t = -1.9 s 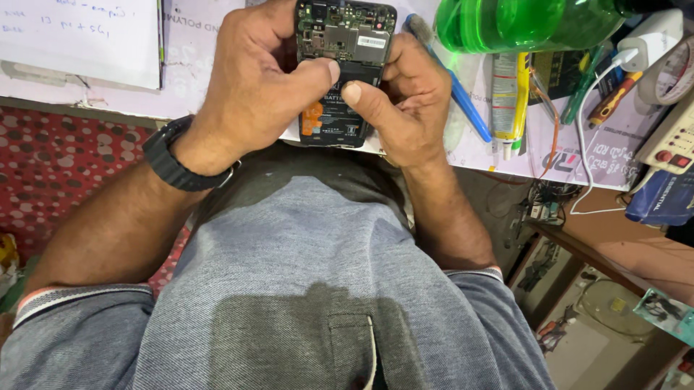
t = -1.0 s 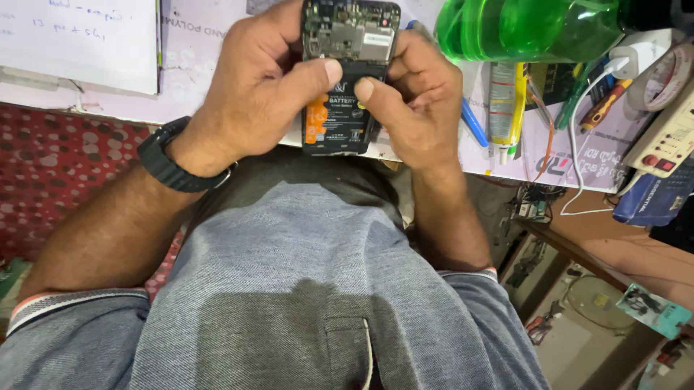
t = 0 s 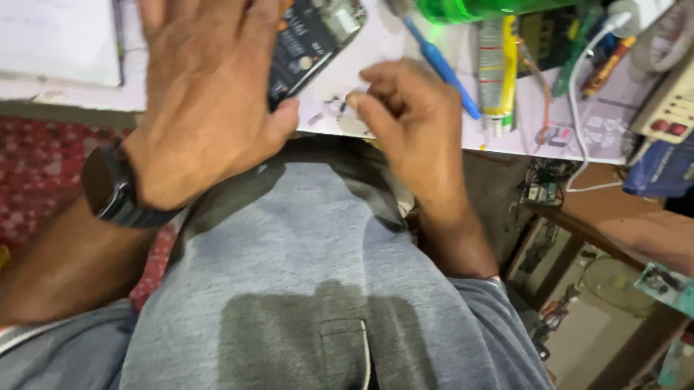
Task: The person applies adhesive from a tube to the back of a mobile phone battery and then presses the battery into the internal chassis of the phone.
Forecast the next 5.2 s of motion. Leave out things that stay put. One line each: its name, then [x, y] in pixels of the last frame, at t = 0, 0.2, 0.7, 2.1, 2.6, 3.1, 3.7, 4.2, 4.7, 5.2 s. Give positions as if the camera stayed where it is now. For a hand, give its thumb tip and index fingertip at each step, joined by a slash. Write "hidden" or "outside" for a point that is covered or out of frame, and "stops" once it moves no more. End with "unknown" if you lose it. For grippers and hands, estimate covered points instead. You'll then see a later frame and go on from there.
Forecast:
opened smartphone with battery: [303, 45] [300, 47] [291, 32] [259, 37] [227, 45] [262, 41] [284, 40] [280, 31] [287, 46] [292, 53]
green utility knife: [503, 122] [503, 122] [503, 122] [503, 122] hidden hidden [519, 74] [362, 80] [408, 90] [391, 125]
thin flat metal strip: hidden hidden hidden hidden hidden hidden [498, 57] [490, 88] stops
right hand: [358, 92]/[370, 72] [417, 99]/[436, 70] [457, 115]/[469, 99] unknown

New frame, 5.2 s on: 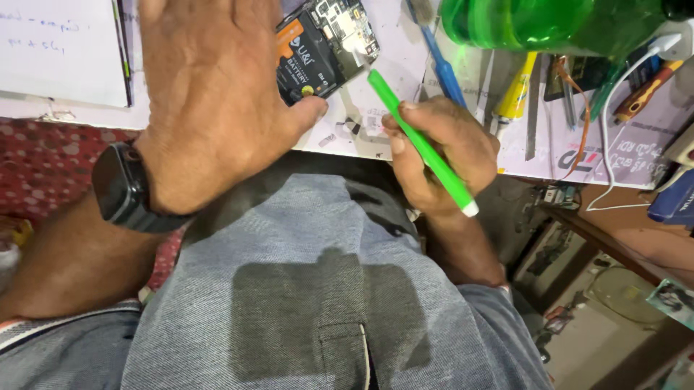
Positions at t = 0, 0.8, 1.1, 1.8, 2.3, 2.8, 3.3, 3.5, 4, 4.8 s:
opened smartphone with battery: [317, 54] [293, 65] [301, 59] [290, 59] [288, 60] [290, 57] [299, 66] [301, 61] [298, 67] [301, 71]
green utility knife: [419, 139] outside stops
left hand: [315, 96]/[268, 5] [297, 99]/[284, 38] [267, 70]/[272, 21] [279, 52]/[255, 34] [281, 45]/[255, 40] [282, 42]/[262, 36] [290, 56]/[262, 38] [290, 57]/[261, 39] [289, 57]/[262, 44] [294, 62]/[266, 51]
right hand: [404, 131]/[414, 103] [372, 107]/[395, 41] [322, 94]/[329, 70] [316, 85]/[323, 72] [315, 85]/[327, 71] [313, 80]/[325, 70] [314, 54]/[319, 41] [315, 55]/[317, 41] stops

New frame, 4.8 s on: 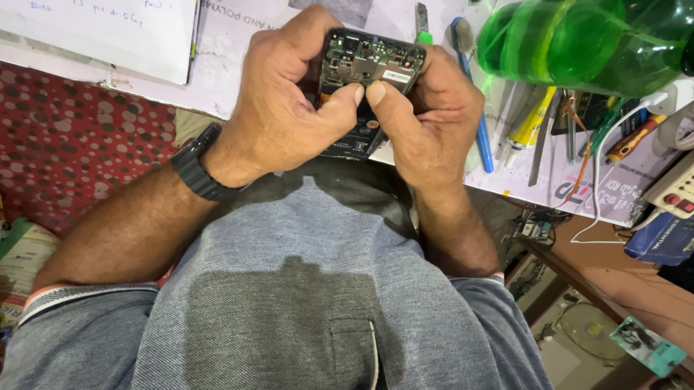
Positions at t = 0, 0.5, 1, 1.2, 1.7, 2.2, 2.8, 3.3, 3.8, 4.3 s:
left hand: [359, 84]/[338, 72] [359, 84]/[339, 69] [362, 81]/[334, 74] [361, 82]/[335, 74] [368, 85]/[344, 75] [370, 90]/[354, 69] [372, 85]/[365, 64] [366, 85]/[352, 77] [369, 83]/[362, 68] [365, 69]/[357, 44]
right hand: [381, 86]/[382, 73] [379, 84]/[383, 77] [380, 85]/[385, 76] [386, 85]/[386, 73] [387, 83]/[389, 69] [390, 84]/[392, 75] [389, 82]/[392, 72] [397, 92]/[393, 75] [390, 83]/[390, 65] [383, 65]/[381, 45]

